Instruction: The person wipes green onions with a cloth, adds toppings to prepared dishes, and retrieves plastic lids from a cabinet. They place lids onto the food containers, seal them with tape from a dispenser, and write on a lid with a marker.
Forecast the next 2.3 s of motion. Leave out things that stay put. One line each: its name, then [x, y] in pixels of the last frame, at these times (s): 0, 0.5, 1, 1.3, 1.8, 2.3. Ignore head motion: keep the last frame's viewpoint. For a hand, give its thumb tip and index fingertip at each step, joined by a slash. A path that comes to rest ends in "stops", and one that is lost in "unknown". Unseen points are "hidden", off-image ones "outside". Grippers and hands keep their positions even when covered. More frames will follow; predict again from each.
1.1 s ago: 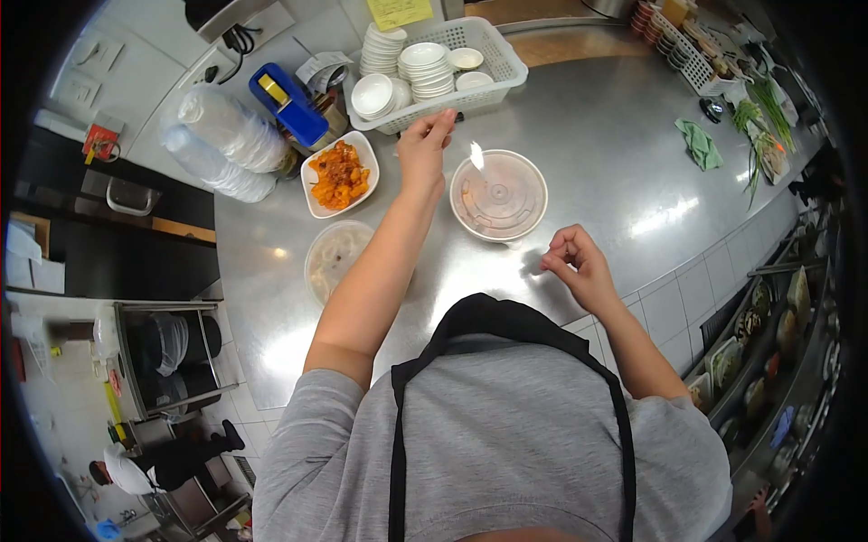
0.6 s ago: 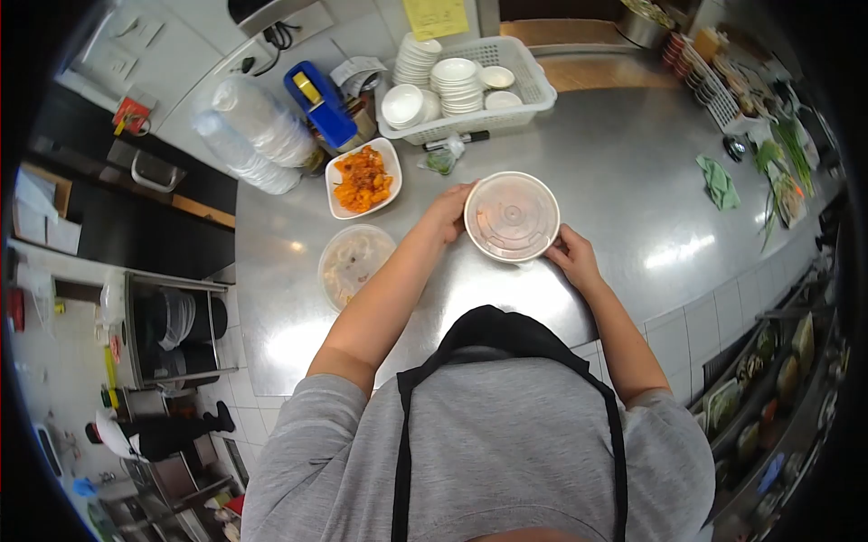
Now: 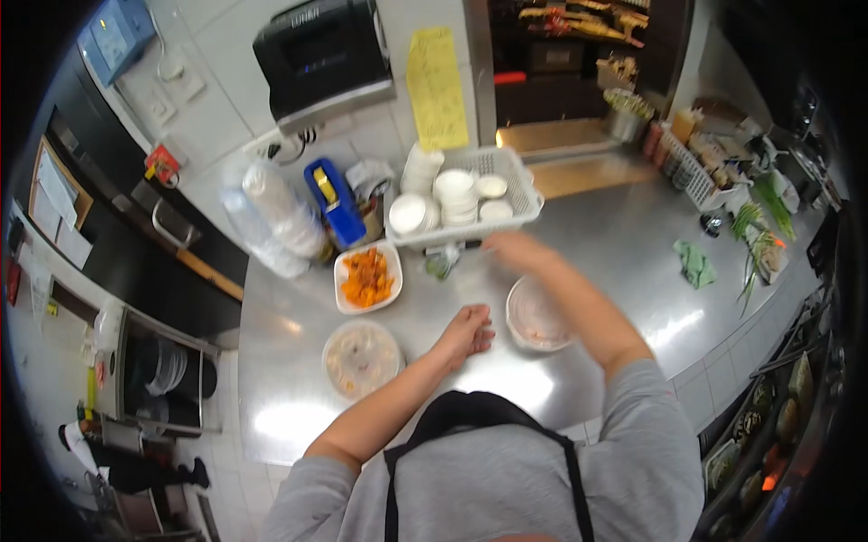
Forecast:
black and silver marker: [454, 247] [477, 266] [545, 307] [599, 390] [577, 328] [566, 323]
black marker cap: [473, 244] [490, 272] [513, 310] [542, 329] [515, 354] [514, 357]
left hand: [488, 310]/[487, 308] [517, 323]/[501, 308] [513, 310]/[511, 302] [547, 332]/[540, 349] [521, 361]/[509, 352] [518, 364]/[504, 360]
right hand: [495, 254]/[488, 247] [484, 248]/[486, 245] [508, 284]/[511, 285] [541, 306]/[545, 313] [546, 282]/[547, 289] [538, 290]/[542, 295]

